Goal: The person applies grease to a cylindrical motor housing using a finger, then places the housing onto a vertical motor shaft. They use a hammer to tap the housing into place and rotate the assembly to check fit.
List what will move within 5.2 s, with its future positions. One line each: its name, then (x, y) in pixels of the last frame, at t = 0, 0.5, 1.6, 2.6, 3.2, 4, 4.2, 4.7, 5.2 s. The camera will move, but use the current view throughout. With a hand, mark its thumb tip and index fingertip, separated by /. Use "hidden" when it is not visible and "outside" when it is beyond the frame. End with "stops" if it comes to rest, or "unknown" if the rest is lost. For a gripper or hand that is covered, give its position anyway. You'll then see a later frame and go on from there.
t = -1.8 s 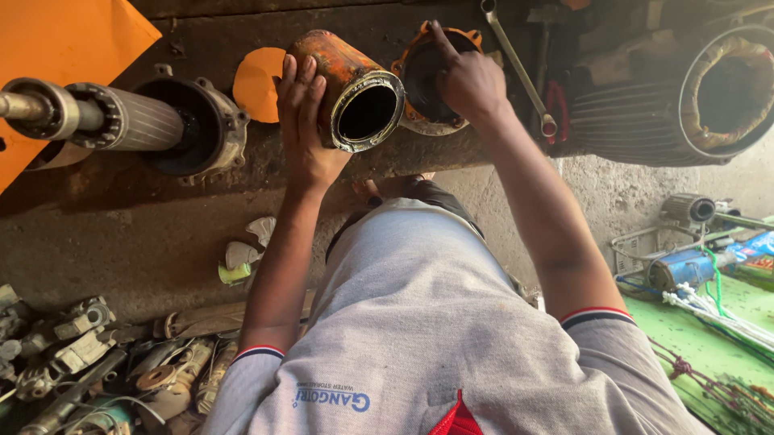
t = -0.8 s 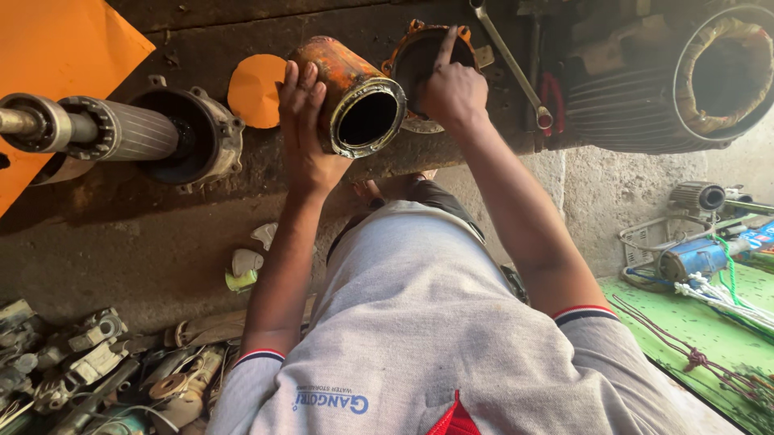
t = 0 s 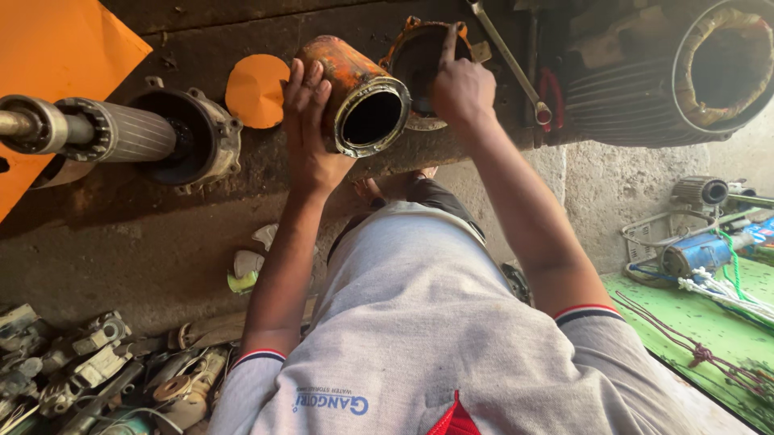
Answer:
orange grease can: (352, 95) (357, 91) (351, 93) (354, 88) (353, 89) (372, 87) (374, 86) (372, 87) (355, 71)
left hand: (373, 120)/(325, 82) (376, 116)/(325, 77) (371, 119)/(343, 94) (372, 117)/(335, 82) (372, 108)/(329, 79) (394, 108)/(337, 74) (398, 110)/(338, 74) (395, 107)/(327, 66) (380, 106)/(308, 53)
right hand: (446, 78)/(464, 24) (432, 103)/(440, 56) (435, 150)/(431, 111) (450, 67)/(458, 28) (458, 71)/(467, 34) (431, 97)/(443, 45) (428, 94)/(438, 45) (437, 84)/(442, 43) (449, 97)/(452, 60)

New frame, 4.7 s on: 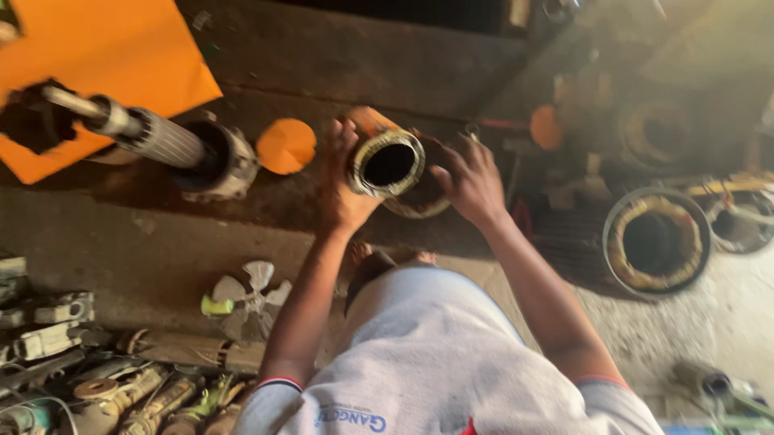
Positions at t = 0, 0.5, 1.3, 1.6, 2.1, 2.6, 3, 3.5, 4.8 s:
orange grease can: (381, 152) (369, 136) (367, 138) (365, 139) (366, 144) (362, 137) (368, 139) (368, 144) (371, 147)
left hand: (395, 173)/(351, 127) (384, 169)/(341, 115) (381, 170)/(344, 115) (382, 169)/(342, 110) (383, 175)/(341, 114) (381, 167)/(337, 108) (382, 169)/(341, 109) (382, 175)/(343, 112) (385, 178)/(348, 116)
right hand: (435, 168)/(447, 140) (443, 181)/(452, 155) (432, 168)/(459, 142) (435, 172)/(458, 145) (398, 202)/(402, 179) (410, 227)/(419, 207) (461, 217)/(467, 187) (457, 210)/(467, 180) (447, 227)/(456, 197)

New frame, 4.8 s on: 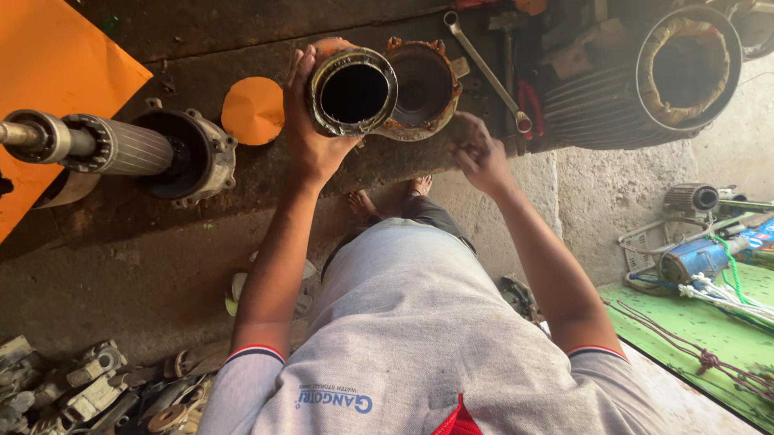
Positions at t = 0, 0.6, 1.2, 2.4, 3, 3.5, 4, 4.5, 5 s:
orange grease can: (348, 87) (351, 89) (328, 70) (260, 50) stops
rotor shaft with end housing: (128, 149) (128, 149) (128, 149) (128, 149) (128, 149) (128, 149) (100, 187) (76, 199) (90, 187)
left hand: (373, 120)/(308, 59) (372, 122)/(307, 60) (358, 102)/(278, 42) (317, 58)/(261, 40) (320, 115)/(280, 93) (233, 194)/(195, 192) (109, 180)/(80, 173) (108, 178)/(119, 179) (113, 189)/(140, 177)
right hand: (453, 151)/(454, 115) (443, 141)/(448, 118) (441, 155)/(442, 110) (402, 75)/(394, 35) (391, 79)/(382, 40) (444, 105)/(434, 80) (310, 160)/(289, 127) (182, 161)/(188, 136) (193, 136)/(197, 113)

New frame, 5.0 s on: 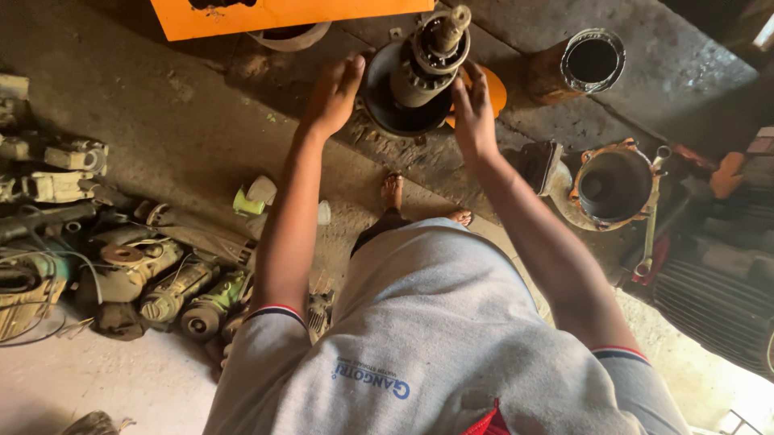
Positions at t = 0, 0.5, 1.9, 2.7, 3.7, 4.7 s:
rotor shaft with end housing: (421, 75) (421, 55) (424, 40) (434, 89) hidden (419, 105)
left hand: (358, 64)/(370, 67) (354, 71)/(358, 58) (383, 103)/(373, 78) (381, 65)/(380, 84) unknown
right hand: (459, 79)/(466, 59) (454, 48)/(462, 20) (422, 28)/(424, 32) (472, 47)/(448, 46) (502, 114)/(467, 100) (442, 79)/(442, 66)

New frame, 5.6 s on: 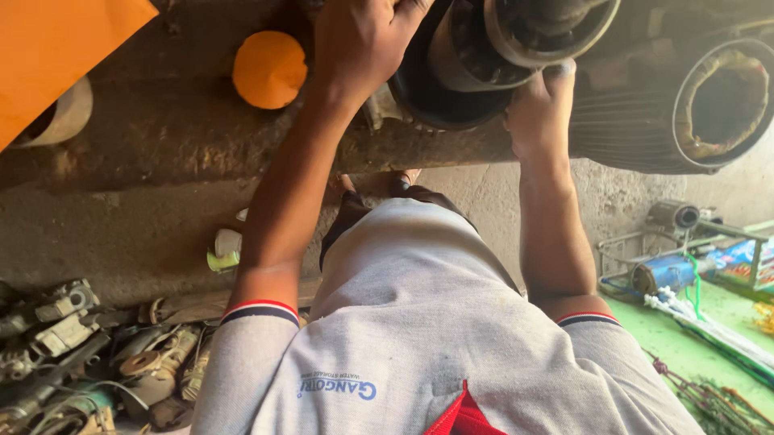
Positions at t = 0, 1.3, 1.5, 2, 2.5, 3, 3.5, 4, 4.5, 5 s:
orange grease can: (327, 12) (327, 12) (327, 12) outside outside outside stops
rotor shaft with end housing: (484, 46) (475, 38) (474, 41) (474, 39) (479, 52) (477, 56) (454, 58) (406, 60) stops
orange-rimmed pump casing: (399, 109) (399, 109) (399, 109) (399, 109) (399, 109) (426, 115) (404, 116) (382, 122) stops
small metal bolt: hidden hidden hidden hidden hidden hidden hidden hidden (524, 154) (391, 171)
left hand: outside/(408, 7) outside outside (362, 17)/outside (305, 10)/outside (407, 129)/(403, 78) (411, 152)/(398, 115) (440, 166)/(408, 121) (504, 197)/(502, 174) (391, 179)/(382, 164)
right hand: (521, 46)/(506, 60) (514, 44)/(504, 45) (514, 41)/(504, 41) (516, 42)/(510, 26) (549, 60)/(537, 45) (495, 106)/(502, 96) (487, 104)/(492, 89) (558, 109)/(558, 90) (540, 153)/(534, 123) (447, 181)/(438, 157)

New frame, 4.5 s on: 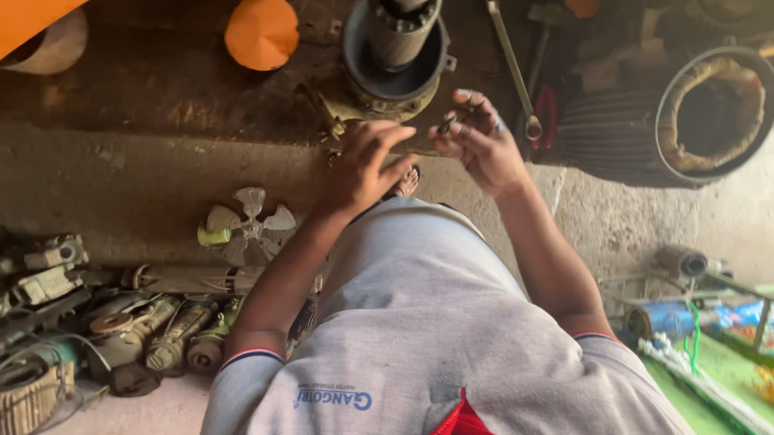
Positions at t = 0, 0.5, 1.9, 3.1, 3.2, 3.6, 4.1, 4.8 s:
small metal bolt: (445, 126) (305, 115) (283, 48) (283, 43) (283, 47) (288, 55) (290, 49) (290, 44)
left hand: (411, 159)/(404, 132) (305, 123)/(297, 107) (284, 47)/(282, 31) (288, 46)/(284, 30) (289, 48)/(286, 34) (294, 61)/(287, 43) (296, 54)/(290, 37) (295, 47)/(287, 36)
right hand: (458, 126)/(459, 97) (369, 141)/(369, 120) (407, 276)/(421, 274) (442, 102)/(453, 93) (443, 103)/(450, 89) (451, 98)/(445, 80) (441, 97)/(449, 78) (364, 97)/(369, 89)

